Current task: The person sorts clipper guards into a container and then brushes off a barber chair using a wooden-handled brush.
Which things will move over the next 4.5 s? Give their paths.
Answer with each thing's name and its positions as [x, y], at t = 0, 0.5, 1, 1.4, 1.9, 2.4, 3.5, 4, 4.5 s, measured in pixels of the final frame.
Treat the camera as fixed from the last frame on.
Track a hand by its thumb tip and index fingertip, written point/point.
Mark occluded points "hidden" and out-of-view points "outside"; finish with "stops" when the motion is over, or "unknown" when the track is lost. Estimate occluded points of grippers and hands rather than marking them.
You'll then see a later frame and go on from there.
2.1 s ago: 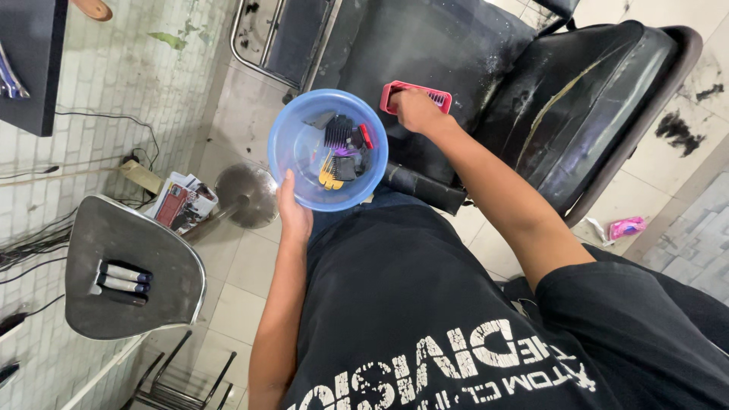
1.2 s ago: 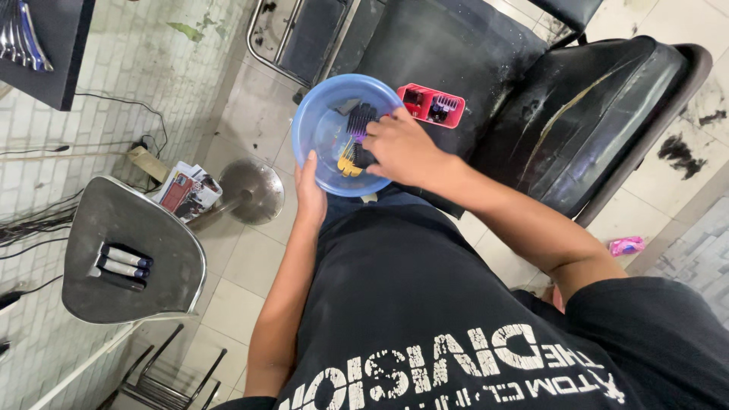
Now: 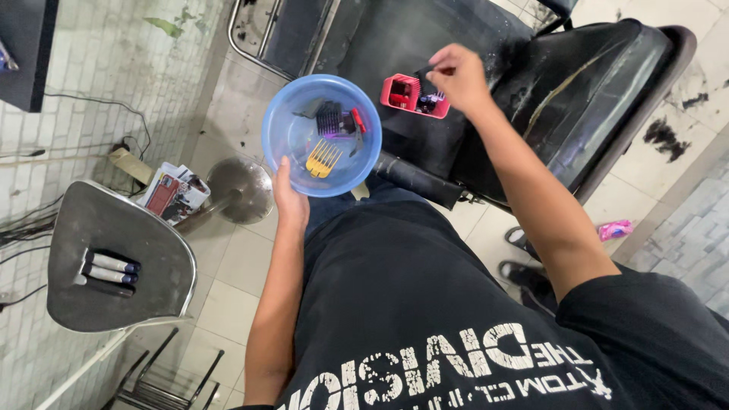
blue plastic bowl: [321, 136] [325, 140] [333, 137] [355, 133] [338, 135] [329, 139] [338, 135] [343, 138] [334, 137]
yellow clipper guard: [322, 159] [325, 163] [331, 160] [348, 157] [335, 159] [329, 161] [333, 159] [341, 159] [334, 156]
purple clipper guard: [346, 123] [337, 137] [346, 133] [345, 132] [345, 131] [337, 133] [344, 131] [346, 126] [343, 117]
red clipper guard: [358, 121] [362, 125] [369, 124] stops
black clipper guard: [424, 76] [398, 96] hidden hidden hidden hidden hidden hidden hidden
black clipper guard: [308, 110] [312, 112] [320, 109] [339, 102] [367, 91] [411, 85] hidden hidden hidden
large black clipper guard: [330, 118] [334, 122] [341, 119] [349, 120] [357, 122] [347, 124] [355, 122] [360, 135] [403, 60]
left hand: [284, 159]/[296, 147] [286, 162]/[297, 150] [292, 158]/[299, 143] [314, 150]/[315, 134] [298, 156]/[304, 142] [290, 161]/[296, 146] [298, 155]/[299, 142] [305, 155]/[307, 141] [296, 157]/[299, 141]
right hand: [427, 73]/[431, 61] [403, 102]/[397, 96] [402, 71]/[398, 66] [341, 121]/[334, 107] [373, 86]/[374, 70] [414, 88]/[413, 81] [383, 84]/[379, 77] [370, 142]/[356, 126] [418, 61]/[411, 51]

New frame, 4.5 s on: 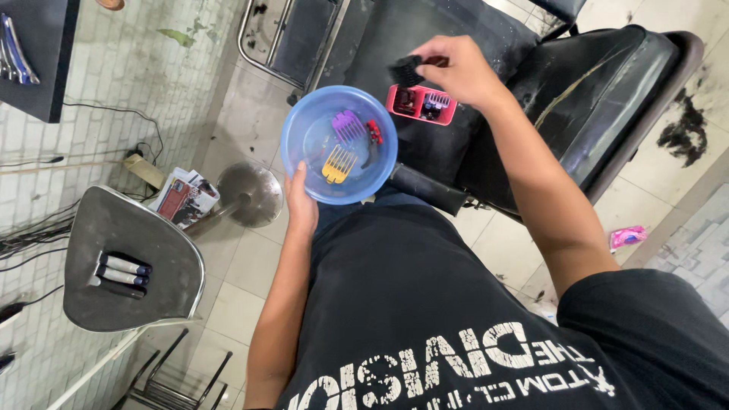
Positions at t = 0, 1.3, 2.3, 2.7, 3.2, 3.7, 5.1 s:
blue plastic bowl: [338, 145] [335, 148] [342, 146] [355, 142] [349, 147] stops
yellow clipper guard: [338, 164] [335, 168] [341, 166] [351, 163] [351, 148] [443, 108] [439, 116]
purple clipper guard: [347, 125] [344, 130] [350, 128] [366, 128] [363, 127] [360, 125] [360, 131]
large black clipper guard: [406, 71] [417, 101] [412, 101] hidden hidden hidden hidden
left hand: [301, 165]/[304, 149] [298, 168]/[302, 153] [302, 166]/[308, 152] [315, 158]/[319, 144] [312, 163]/[317, 152] [309, 160]/[319, 148] [309, 164]/[313, 151]
right hand: [420, 71]/[413, 61] [419, 110]/[419, 96] [421, 95]/[420, 89] [363, 134]/[356, 119] [356, 170]/[350, 145] [445, 114]/[456, 110] [449, 116]/[449, 115]

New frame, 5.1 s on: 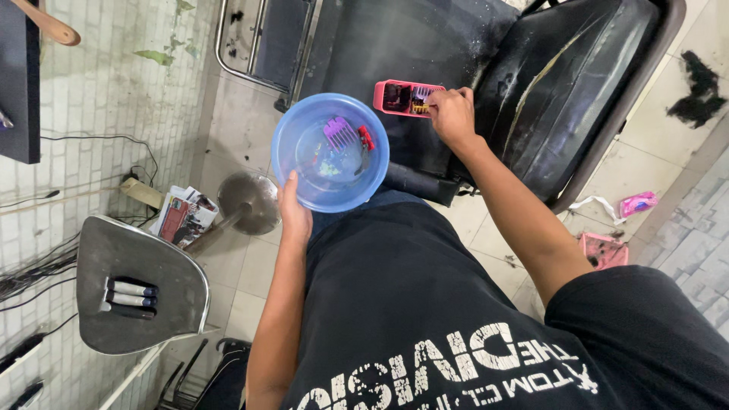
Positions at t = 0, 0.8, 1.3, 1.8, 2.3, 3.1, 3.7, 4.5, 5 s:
blue plastic bowl: [330, 153] [336, 150] [330, 153] [337, 150] [334, 145] [331, 151] [328, 152] [320, 153] [308, 155]
pink divided basket: [409, 99] [409, 99] [409, 99] [409, 99] [409, 99] [409, 99] [409, 99] [386, 100] [356, 107]
yellow clipper guard: [420, 107] [419, 108] [419, 108] [419, 108] [419, 108] [419, 108] [409, 108] [397, 108] [372, 113]
purple clipper guard: [339, 133] [341, 130] [335, 149] [337, 144] [328, 131] [331, 144] [330, 144] [321, 146] [307, 147]
red clipper guard: [366, 139] hidden hidden hidden hidden [361, 136] [360, 138] [349, 137] [335, 136]
black clipper guard: hidden hidden [362, 164] [352, 159] [330, 143] [407, 79] [393, 100] hidden hidden
small black clipper guard: hidden hidden hidden hidden hidden [355, 143] [353, 145] [343, 144] [329, 143]
left hand: [291, 173]/[295, 159] [298, 169]/[303, 156] [291, 176]/[296, 161] [297, 168]/[299, 155] [294, 168]/[299, 153] [293, 174]/[299, 159] [290, 174]/[299, 162] [283, 176]/[292, 163] [271, 182]/[279, 166]
right hand: [431, 106]/[430, 105] [354, 141]/[351, 130] [356, 133]/[341, 120] [367, 160]/[364, 152] [353, 151]/[342, 142] [414, 74]/[414, 72] [393, 108]/[394, 99] [399, 120]/[398, 84] [375, 130]/[373, 80]

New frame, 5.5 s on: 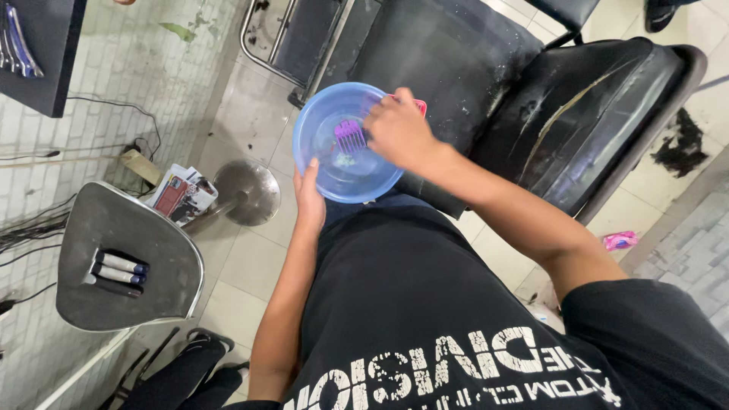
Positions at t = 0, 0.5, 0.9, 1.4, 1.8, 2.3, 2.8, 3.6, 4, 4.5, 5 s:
blue plastic bowl: [351, 142] [340, 151] [317, 152] [314, 158] [322, 156] [324, 157] [327, 148] [313, 154] [301, 157] stops
purple clipper guard: [350, 136] [337, 139] [314, 144] [309, 148] [316, 146] [319, 145] [324, 134] [308, 141] [297, 148] stops
red clipper guard: [355, 138] [347, 140] [340, 141] [337, 144] [343, 146] [346, 144] [349, 142] [399, 91] [397, 87] [379, 100] [375, 99]
small black clipper guard: [379, 120] [403, 97] [422, 79] [375, 107] hidden hidden hidden hidden hidden hidden hidden
left hand: [311, 161]/[311, 146] [302, 170]/[304, 154] [284, 177]/[289, 161] [281, 183]/[284, 167] [288, 179]/[288, 164] [290, 179]/[293, 164] [293, 168]/[299, 152] [280, 178]/[284, 160] [272, 183]/[274, 164] [269, 189]/[268, 170] [273, 189]/[275, 173]
right hand: [370, 136]/[369, 133] [362, 140]/[362, 138] [407, 84]/[402, 77] [380, 106]/[375, 104] [364, 104]/[362, 100] [344, 165]/[342, 153] [356, 148]/[347, 143] [404, 92]/[400, 82] [403, 88]/[402, 77] [385, 99]/[386, 93] [382, 104]/[381, 102]

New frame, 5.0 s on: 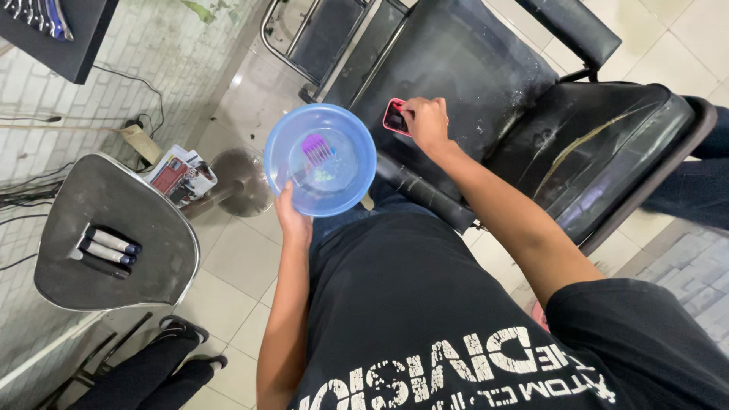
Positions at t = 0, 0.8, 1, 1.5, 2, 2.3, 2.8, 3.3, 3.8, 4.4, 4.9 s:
blue plastic bowl: [320, 159] [357, 156] [352, 159] [330, 157] [332, 159] [335, 158] [331, 155] [325, 141] [199, 199] [168, 202] [148, 217]
pink divided basket: [402, 117] [402, 117] [402, 117] [402, 117] [402, 117] [417, 122] [414, 122] [430, 117] [359, 137] [273, 215] [269, 250]
yellow clipper guard: [424, 131] [424, 131] [424, 131] [424, 131] [423, 132] [422, 132] [421, 133] hidden hidden hidden [297, 246]
purple clipper guard: [316, 149] [345, 143] [350, 163] [431, 115] [421, 123] [424, 124] [423, 125] [441, 123] [390, 134] [315, 205] [302, 236]
red clipper guard: [398, 107] [400, 111] [400, 111] [400, 111] [400, 111] [402, 112] [397, 111] [415, 101] [337, 118] [254, 195] [242, 230]
left hand: [288, 183]/[290, 168] [322, 175]/[317, 156] [315, 175]/[318, 161] [300, 178]/[299, 160] [304, 180]/[306, 163] [306, 178]/[309, 162] [304, 179]/[305, 160] [290, 177]/[292, 167] [199, 240]/[198, 236] [168, 239]/[175, 237] [173, 255]/[175, 249]
right hand: [403, 114]/[403, 112] [349, 155]/[343, 134] [351, 174]/[341, 146] [437, 108]/[435, 99] [426, 129]/[425, 125] [420, 137]/[424, 124] [436, 116]/[434, 115] [460, 121]/[450, 115] [410, 124]/[396, 124] [333, 203]/[321, 194] [330, 230]/[315, 215]

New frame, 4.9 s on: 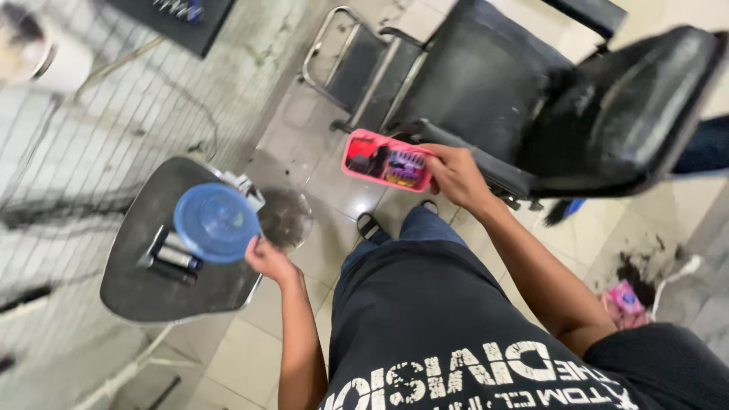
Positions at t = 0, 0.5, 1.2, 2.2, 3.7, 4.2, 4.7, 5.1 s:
pink divided basket: [390, 162] [510, 182] [716, 184] outside outside outside outside outside
yellow clipper guard: [400, 179] [494, 197] [650, 189] hidden outside hidden hidden hidden
purple clipper guard: [403, 170] [493, 186] [645, 180] outside outside outside outside hidden
red clipper guard: [362, 148] [458, 179] [631, 200] outside outside outside hidden hidden
left hand: [249, 247]/[248, 245] [458, 208]/[432, 156] [621, 218]/[571, 190] [715, 108]/[692, 96] outside outside outside outside
right hand: [433, 155]/[414, 148] [521, 159]/[496, 159] [675, 202]/[644, 146] outside outside outside outside outside

